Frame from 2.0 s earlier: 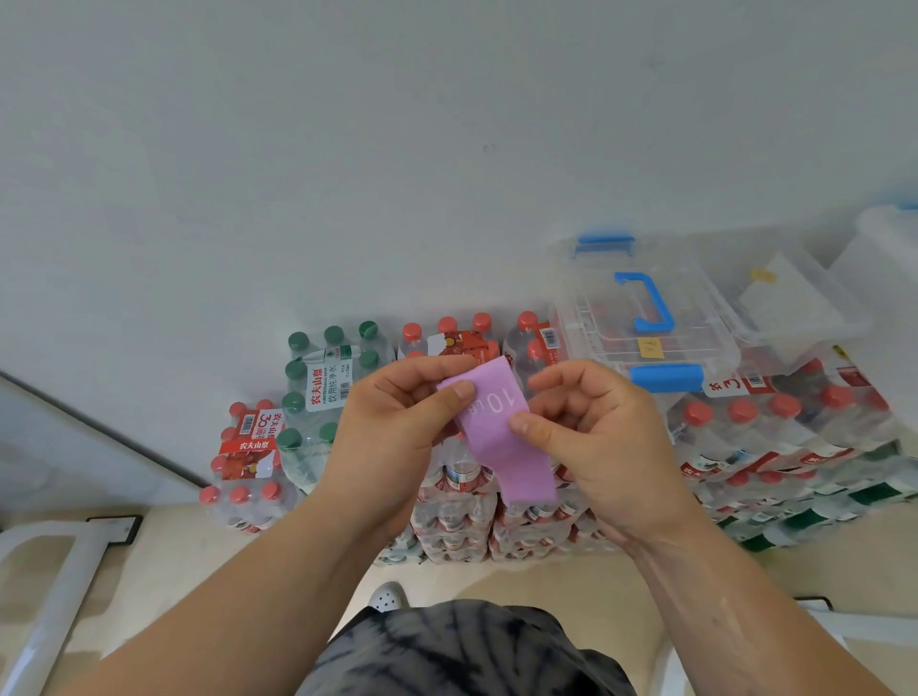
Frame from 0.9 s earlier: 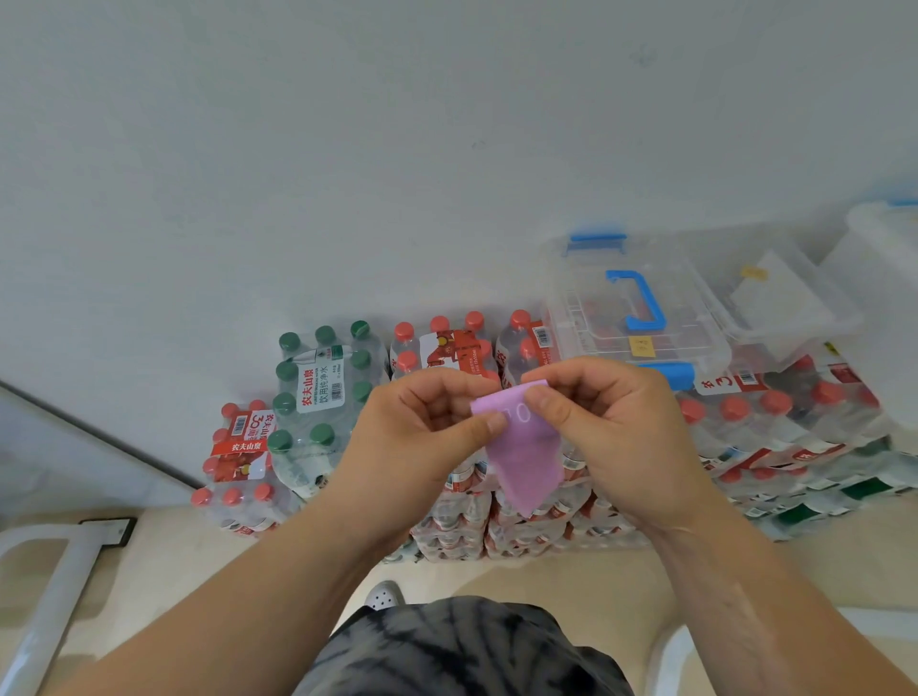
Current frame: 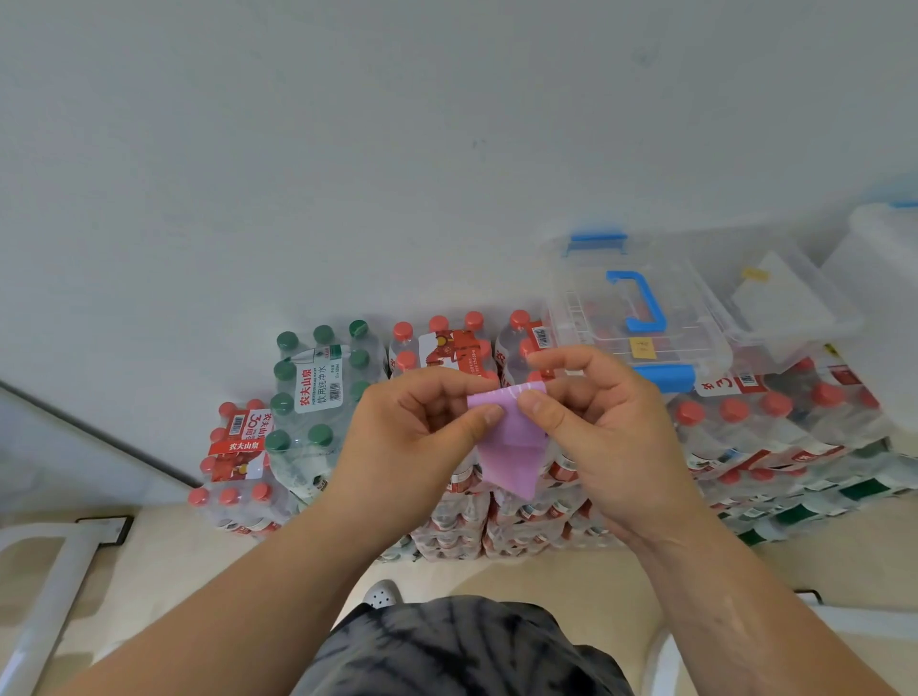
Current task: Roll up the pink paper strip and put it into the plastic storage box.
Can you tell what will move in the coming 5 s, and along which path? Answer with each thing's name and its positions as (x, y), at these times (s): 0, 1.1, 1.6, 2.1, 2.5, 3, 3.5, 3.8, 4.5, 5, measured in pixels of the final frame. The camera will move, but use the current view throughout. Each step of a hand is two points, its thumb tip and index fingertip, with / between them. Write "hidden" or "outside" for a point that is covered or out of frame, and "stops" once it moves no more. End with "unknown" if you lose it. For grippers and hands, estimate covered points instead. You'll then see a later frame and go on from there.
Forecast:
pink paper strip: (511, 435) (502, 457) (495, 448) (503, 446) (499, 423) (506, 462) (489, 440) (493, 443) (494, 450) (420, 396)
left hand: (492, 409)/(501, 389) (485, 408)/(498, 397) (483, 408)/(498, 393) (483, 414)/(479, 376) (483, 408)/(490, 387) (480, 425)/(487, 397) (473, 425)/(477, 413) (469, 427)/(483, 420) (480, 421)/(485, 382) (414, 354)/(431, 355)
right hand: (522, 395)/(527, 370) (507, 412)/(509, 385) (509, 412)/(507, 387) (517, 391)/(516, 383) (503, 407)/(507, 388) (503, 417)/(500, 404) (500, 411)/(505, 374) (505, 418)/(511, 374) (497, 414)/(490, 383) (438, 364)/(436, 336)

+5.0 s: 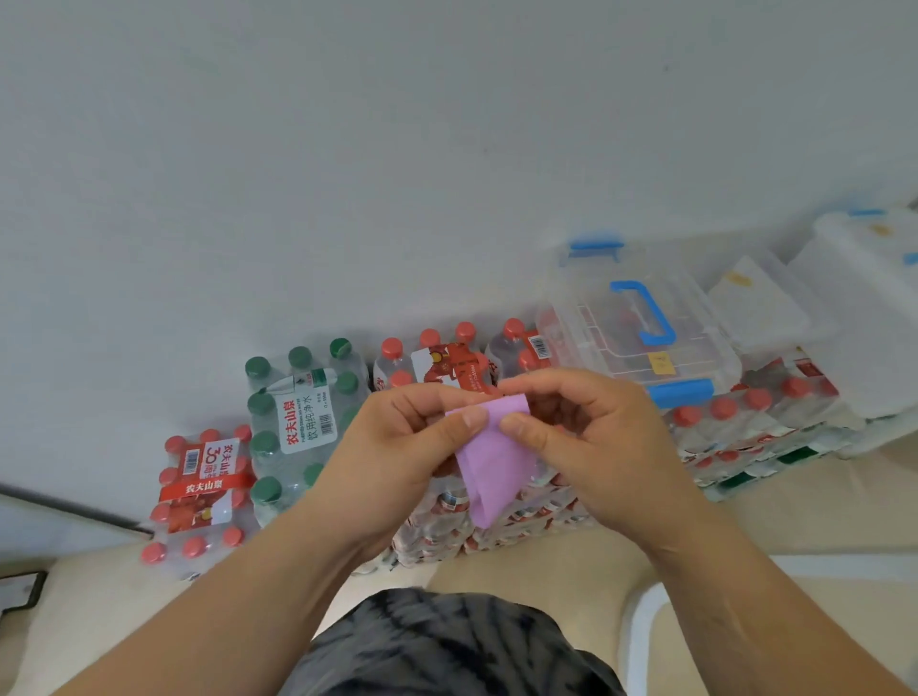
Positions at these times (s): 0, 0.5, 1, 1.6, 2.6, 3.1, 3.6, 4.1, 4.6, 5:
pink paper strip: (493, 458) (441, 402) (471, 371) (668, 350) (673, 337) (633, 339) (646, 363) (588, 370) (535, 343) (443, 369)
clear storage box with blue latches: (634, 332) (634, 332) (634, 332) (634, 332) (634, 332) (621, 331) (543, 379) (523, 379) (540, 367) (537, 364)
clear lid with blue handle: (638, 317) (638, 317) (638, 317) (638, 317) (638, 317) (622, 323) (539, 372) (517, 374) (532, 361) (538, 363)
left hand: (484, 412)/(500, 410) (448, 377)/(451, 373) (484, 377)/(465, 378) (694, 350)/(672, 352) (678, 344)/(699, 324) (647, 340)/(639, 316) (671, 360)/(648, 339) (595, 374)/(591, 360) (546, 348)/(534, 329) (450, 372)/(447, 349)
right hand: (506, 418)/(499, 386) (464, 397)/(462, 371) (491, 371)/(493, 350) (691, 357)/(676, 342) (717, 357)/(703, 338) (676, 411)/(672, 380) (658, 380)/(636, 355) (626, 344)/(622, 313) (617, 321)/(605, 295) (466, 395)/(452, 350)

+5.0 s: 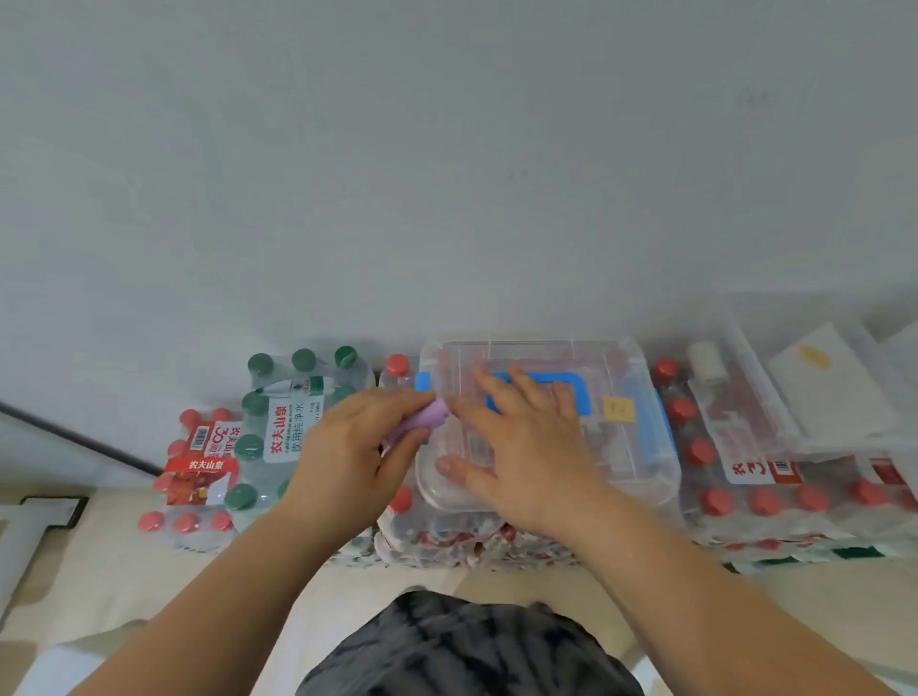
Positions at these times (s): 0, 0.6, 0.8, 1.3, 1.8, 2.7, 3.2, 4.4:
pink paper strip: (422, 419) (448, 403) (405, 404) (439, 392) (408, 407) (371, 378) (105, 431) (268, 394)
clear lid with blue handle: (544, 420) (544, 420) (544, 420) (544, 420) (539, 420) (529, 401) (316, 411) (287, 431)
left hand: (427, 426)/(433, 395) (442, 408)/(458, 388) (402, 412)/(414, 389) (437, 404)/(444, 374) (418, 408)/(423, 385) (383, 363)/(389, 356) (104, 413)/(128, 407) (275, 401)/(286, 381)
right hand: (441, 455)/(443, 392) (441, 452)/(454, 391) (443, 452)/(454, 384) (523, 410)/(539, 373) (517, 409)/(542, 391) (527, 349)/(523, 353) (269, 370)/(287, 371) (281, 387)/(279, 382)

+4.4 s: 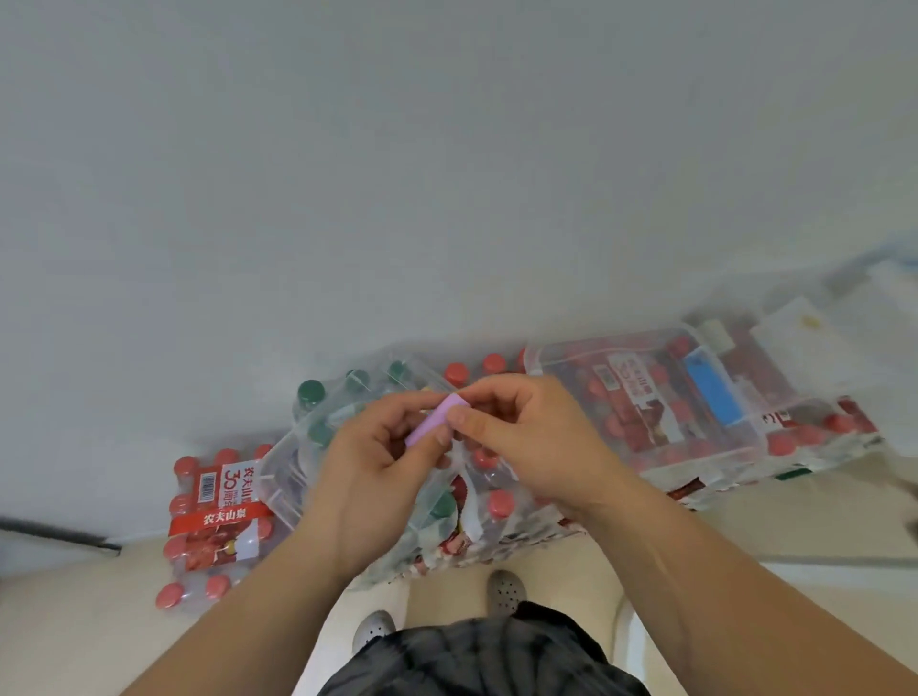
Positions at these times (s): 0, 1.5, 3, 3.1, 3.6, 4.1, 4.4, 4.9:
pink paper strip: (436, 420) (566, 435) (549, 439) (547, 441) (536, 438) (532, 435) (530, 438) (541, 436)
clear storage box with blue latches: (641, 410) (638, 439) stops
left hand: (447, 427)/(456, 404) (535, 369)/(525, 358) (538, 407)/(520, 376) (537, 408)/(519, 376) (539, 405)/(520, 373) (538, 397)/(519, 370) (538, 398)/(519, 370) (540, 397)/(526, 380)
right hand: (450, 412)/(442, 406) (559, 441)/(554, 438) (536, 438)/(533, 427) (539, 439)/(541, 425) (545, 442)/(543, 434) (531, 449)/(529, 442) (534, 450)/(517, 433) (544, 414)/(535, 424)

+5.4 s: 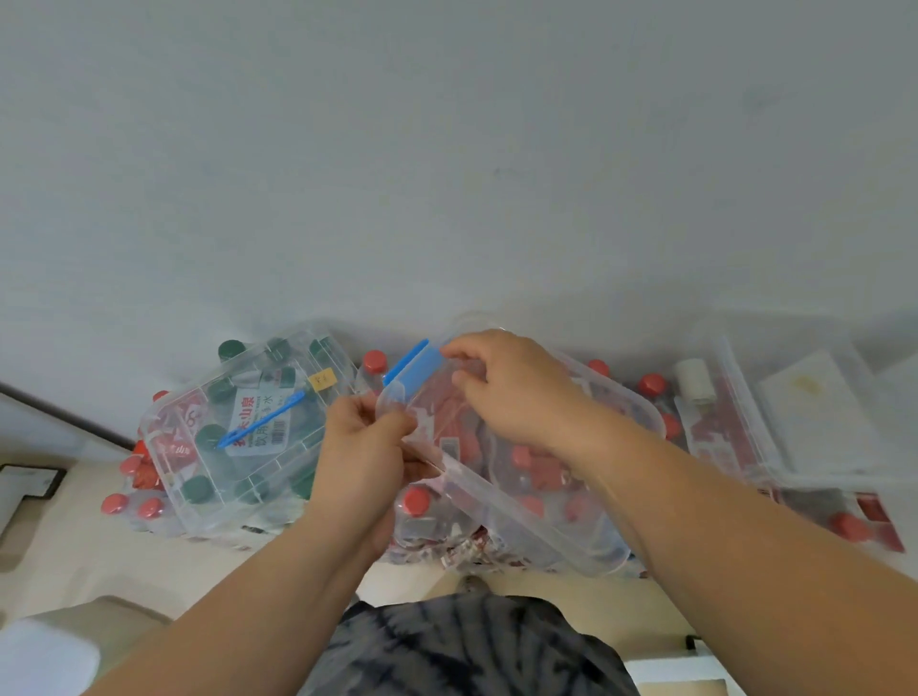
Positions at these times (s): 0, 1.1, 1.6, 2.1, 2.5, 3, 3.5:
clear storage box with blue latches: (519, 452) (542, 409) stops
clear lid with blue handle: (255, 428) (242, 432) (264, 427) (234, 453) (198, 423) (409, 394) (527, 383)
left hand: (405, 421)/(398, 404) (183, 424)/(165, 412) (220, 403)/(215, 353) (191, 406)/(189, 383) (136, 336)/(146, 298) (336, 298)/(306, 206) (439, 417)/(406, 361)
right hand: (458, 369)/(440, 348) (250, 385)/(273, 376) (276, 433)/(325, 373) (270, 400)/(309, 363) (243, 334)/(260, 303) (542, 306)/(553, 283) (654, 354)/(658, 348)

